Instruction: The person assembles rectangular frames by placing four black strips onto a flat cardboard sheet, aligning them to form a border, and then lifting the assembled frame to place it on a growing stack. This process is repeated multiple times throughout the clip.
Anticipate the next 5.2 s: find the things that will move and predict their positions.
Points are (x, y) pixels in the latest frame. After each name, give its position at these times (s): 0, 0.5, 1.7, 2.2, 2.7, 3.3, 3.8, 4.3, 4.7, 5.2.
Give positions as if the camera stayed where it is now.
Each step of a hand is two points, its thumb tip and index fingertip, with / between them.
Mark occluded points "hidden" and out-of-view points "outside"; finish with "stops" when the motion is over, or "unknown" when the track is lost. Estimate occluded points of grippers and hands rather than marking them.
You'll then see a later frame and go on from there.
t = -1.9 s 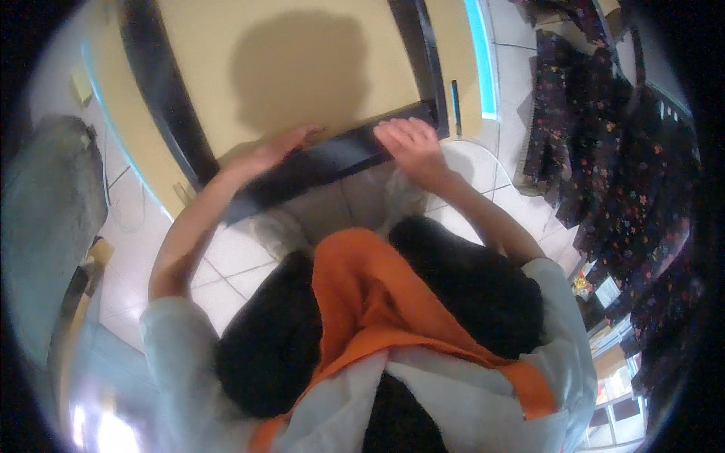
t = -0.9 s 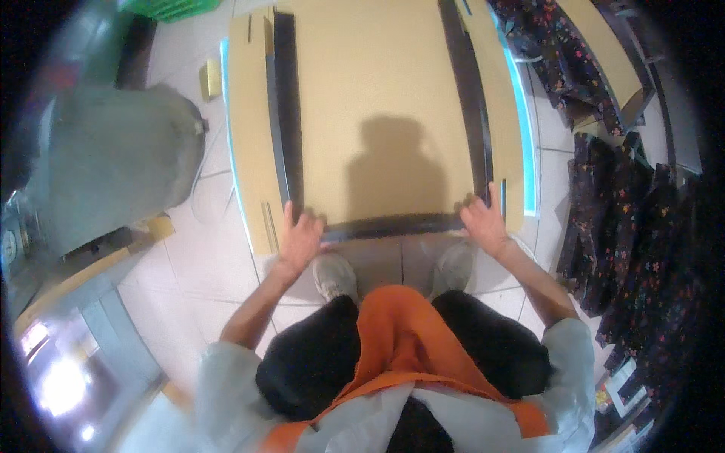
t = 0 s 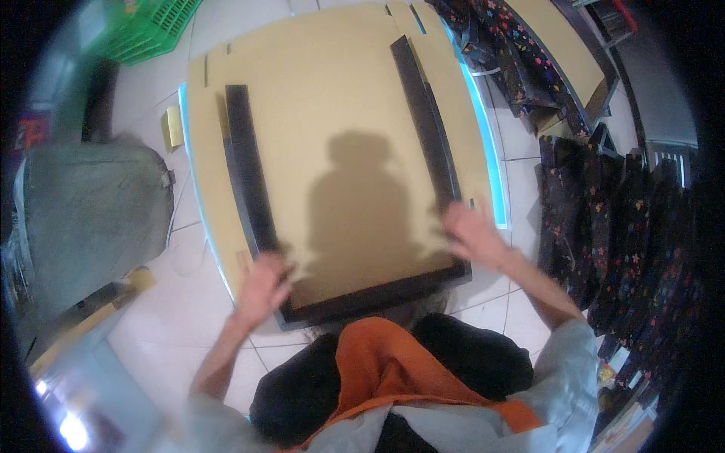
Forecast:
cardboard box tray with black rim: (343, 181) (344, 183) (343, 184) (344, 186) (345, 188) (347, 190) (344, 195) (345, 198) (345, 205) (346, 213)
left hand: (285, 284)/(279, 260) (242, 143)/(233, 140) (233, 130)/(241, 138) (244, 136)/(244, 145) (245, 137)/(239, 143) (250, 136)/(238, 136) (248, 134)/(237, 143) (242, 140)/(229, 136) (241, 143)/(231, 141) (242, 152)/(233, 139)
right hand: (449, 244)/(449, 217) (415, 98)/(416, 85) (407, 85)/(411, 92) (407, 88)/(415, 101) (403, 90)/(409, 93) (397, 94)/(404, 87) (398, 91)/(425, 70) (426, 77)/(427, 79) (431, 85)/(416, 90) (388, 126)/(375, 102)

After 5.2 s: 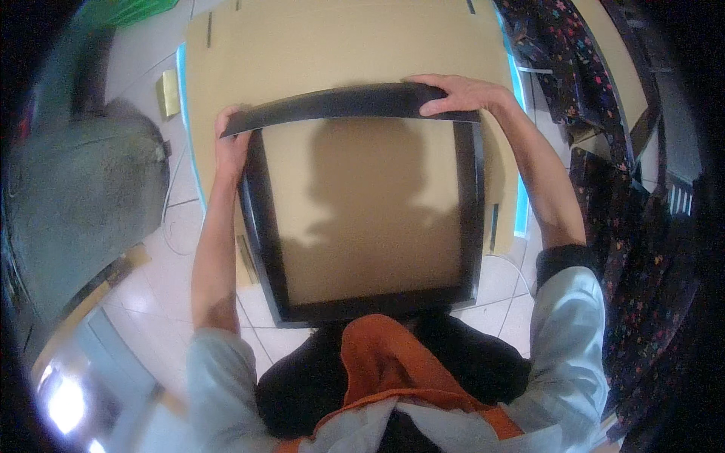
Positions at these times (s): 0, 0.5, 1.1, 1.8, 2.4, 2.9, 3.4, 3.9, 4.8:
cardboard box tray with black rim: (365, 204) (363, 211) (360, 208) (364, 203) (362, 204) (358, 204) (362, 200) (428, 120) (634, 65)
left hand: (249, 122)/(240, 107) (257, 162)/(238, 149) (269, 120)/(275, 92) (304, 111)/(306, 93) (243, 114)/(251, 101) (244, 115)/(225, 93) (285, 304)/(274, 283) (260, 259)/(243, 234) (318, 218)/(307, 191)
right hand: (425, 114)/(411, 81) (423, 115)/(416, 79) (428, 125)/(416, 82) (429, 108)/(422, 87) (455, 104)/(449, 90) (451, 107)/(449, 78) (449, 279)/(461, 254) (511, 259)/(535, 220) (622, 94)/(615, 109)

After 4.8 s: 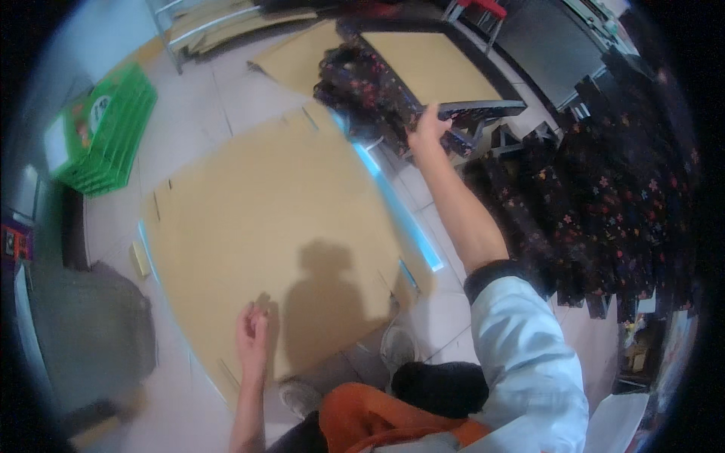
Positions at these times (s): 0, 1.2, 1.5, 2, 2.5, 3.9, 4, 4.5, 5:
cardboard box tray with black rim: (283, 243) (266, 257) (256, 276) (278, 275) (263, 279) (275, 266) (276, 268) (280, 267) (288, 264)
left hand: (259, 318)/(249, 305) (188, 322)/(186, 323) (182, 371)/(178, 365) (204, 370)/(202, 361) (196, 362)/(201, 361) (226, 315)/(211, 306) (226, 317)/(206, 300) (232, 317)/(210, 298) (236, 377)/(237, 355)
right hand: (431, 103)/(444, 116) (393, 215)/(396, 210) (397, 208)/(402, 203) (399, 230)/(396, 219) (401, 236)/(392, 217) (371, 239)/(370, 215) (373, 237)/(372, 208) (367, 243)/(359, 212) (383, 280)/(378, 244)

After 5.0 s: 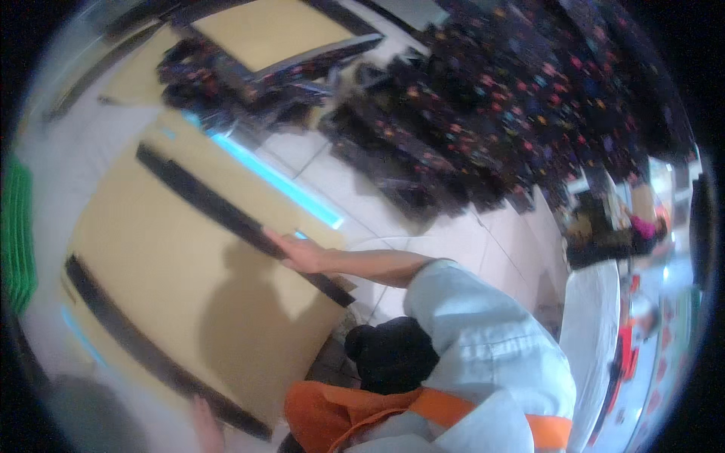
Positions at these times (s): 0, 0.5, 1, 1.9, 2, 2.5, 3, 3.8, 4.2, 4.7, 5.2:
cardboard box tray with black rim: (193, 289) (192, 280) (193, 304) (210, 297) (210, 294) (192, 283) (201, 266) (184, 288) (189, 295) stops
left hand: (218, 419)/(204, 398) (215, 422)/(197, 395) (212, 428)/(201, 403) (213, 384)/(200, 373) (213, 382)/(201, 371) (205, 384)/(203, 376) (227, 350)/(220, 332) (240, 328)/(254, 304) (245, 328)/(260, 307) stops
right hand: (289, 260)/(268, 227) (266, 241)/(242, 214) (266, 236)/(252, 203) (324, 244)/(299, 250) (326, 245)/(299, 252) (310, 246)/(295, 245) (263, 288)/(260, 286) (273, 291)/(265, 292) (276, 291)/(269, 291) (308, 281)/(307, 271) (319, 268)/(312, 270)

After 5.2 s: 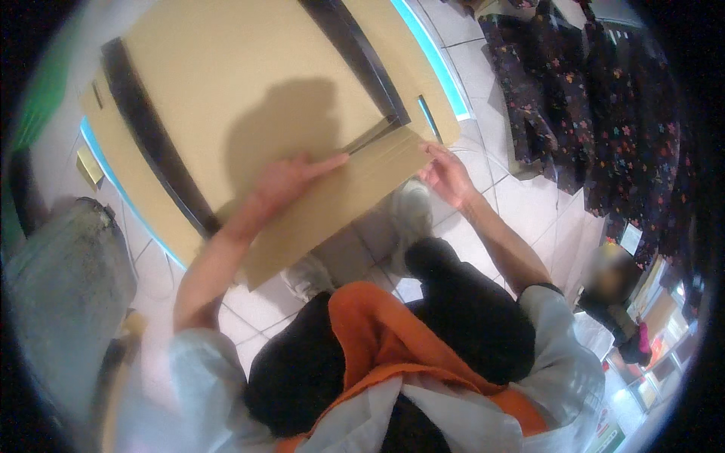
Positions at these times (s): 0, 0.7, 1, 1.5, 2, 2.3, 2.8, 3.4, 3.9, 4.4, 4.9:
cardboard box tray with black rim: (255, 113) (248, 109) (246, 109) (249, 110) (252, 113) (247, 111) (250, 123) (253, 123) (246, 118) (250, 118) (237, 102)
left hand: (308, 173)/(343, 160) (307, 173)/(326, 154) (259, 167)/(277, 166) (198, 256)/(199, 241) (224, 240)/(229, 225) (231, 218)/(236, 211) (262, 223)/(273, 211) (263, 220)/(254, 206) (269, 194)/(265, 198) (286, 222)/(277, 220) (264, 239)/(251, 229)
right hand: (430, 149)/(419, 146) (376, 135)/(374, 118) (371, 129)/(374, 121) (375, 125)/(375, 118) (377, 125)/(381, 111) (375, 123)/(379, 107) (375, 122)/(380, 107) (375, 121)/(374, 109) (376, 143)/(360, 126) (368, 123)/(360, 115) (388, 121)/(375, 101)

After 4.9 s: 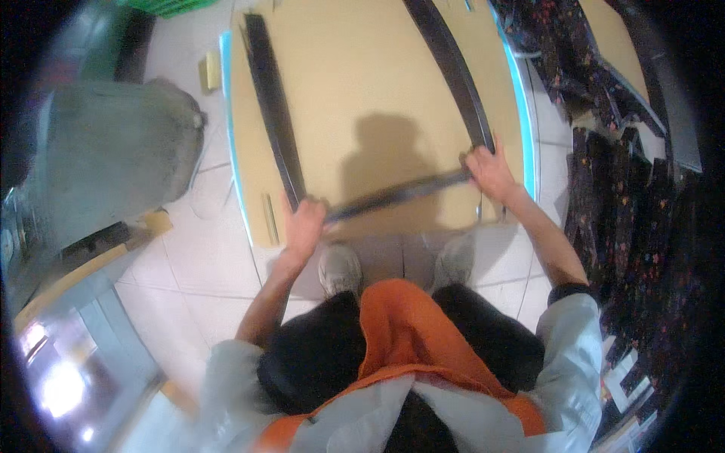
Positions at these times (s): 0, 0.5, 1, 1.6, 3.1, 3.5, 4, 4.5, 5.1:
cardboard box tray with black rim: (365, 102) (389, 136) (379, 133) (383, 143) (379, 155) (380, 164) stops
left hand: (323, 223)/(318, 208) (306, 269)/(305, 256) (299, 71)/(287, 66) (284, 89)/(286, 81) (285, 87)/(276, 82) (287, 117)/(290, 100) (326, 102)/(330, 74) (322, 85)/(327, 78) (270, 109)/(249, 97)
right hand: (471, 181)/(468, 160) (467, 275)/(473, 257) (465, 70)/(475, 65) (455, 77)/(453, 68) (456, 72)/(463, 66) (471, 104)/(460, 83) (451, 94)/(440, 73) (444, 78)/(440, 73) (468, 100)/(478, 74)

